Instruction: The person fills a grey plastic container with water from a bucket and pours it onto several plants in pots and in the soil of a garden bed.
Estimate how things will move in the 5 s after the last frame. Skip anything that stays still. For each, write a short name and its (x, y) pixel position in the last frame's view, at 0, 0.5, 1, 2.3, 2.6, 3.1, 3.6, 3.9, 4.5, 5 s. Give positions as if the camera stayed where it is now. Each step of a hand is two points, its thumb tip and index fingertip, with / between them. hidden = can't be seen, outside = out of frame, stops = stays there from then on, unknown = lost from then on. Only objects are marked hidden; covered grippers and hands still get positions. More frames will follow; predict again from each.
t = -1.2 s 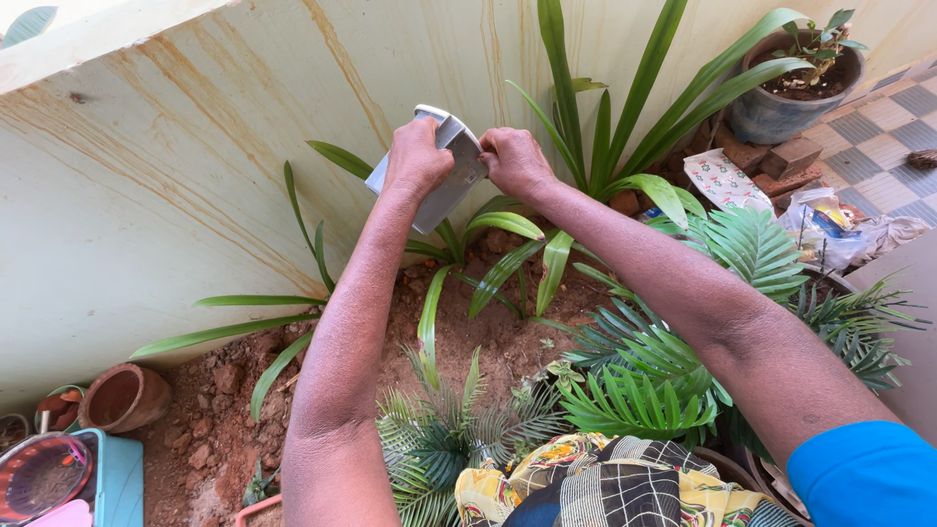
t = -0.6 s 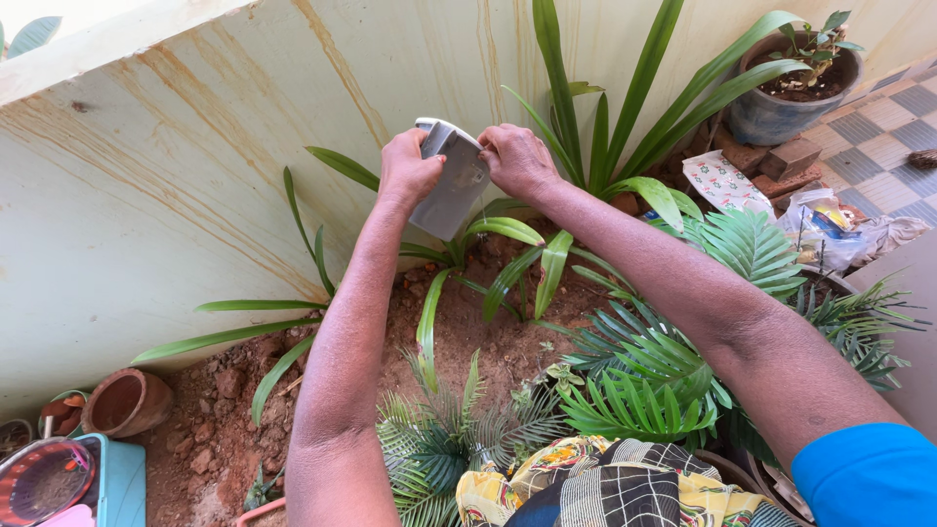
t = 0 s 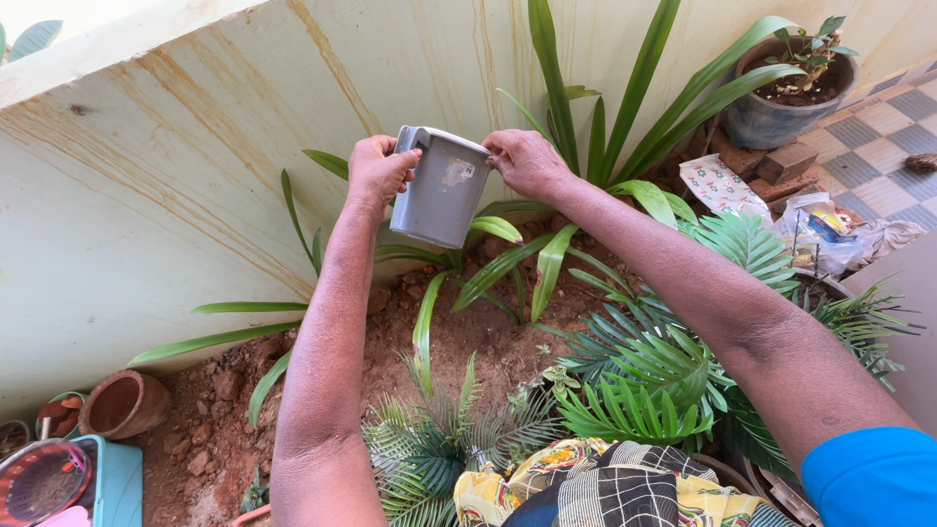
grey plastic jug: (441, 186) (436, 185) (436, 182) (446, 183) (446, 183) (445, 183) (447, 183) (450, 182) (460, 184) (462, 185)
left hand: (418, 155)/(412, 154) (418, 149)/(408, 144) (420, 143)/(406, 136) (435, 143)/(419, 132) (436, 142)/(421, 131) (433, 145)/(417, 134) (436, 144)/(421, 133) (440, 144)/(425, 131) (452, 144)/(436, 131) (454, 145)/(439, 132)
right hand: (489, 160)/(487, 152) (490, 159)/(487, 154) (489, 162)/(489, 156) (497, 169)/(496, 163) (498, 168)/(498, 163) (497, 168)/(497, 163) (497, 170)/(497, 164) (502, 170)/(501, 164) (510, 174)/(509, 168) (510, 176)/(509, 170)

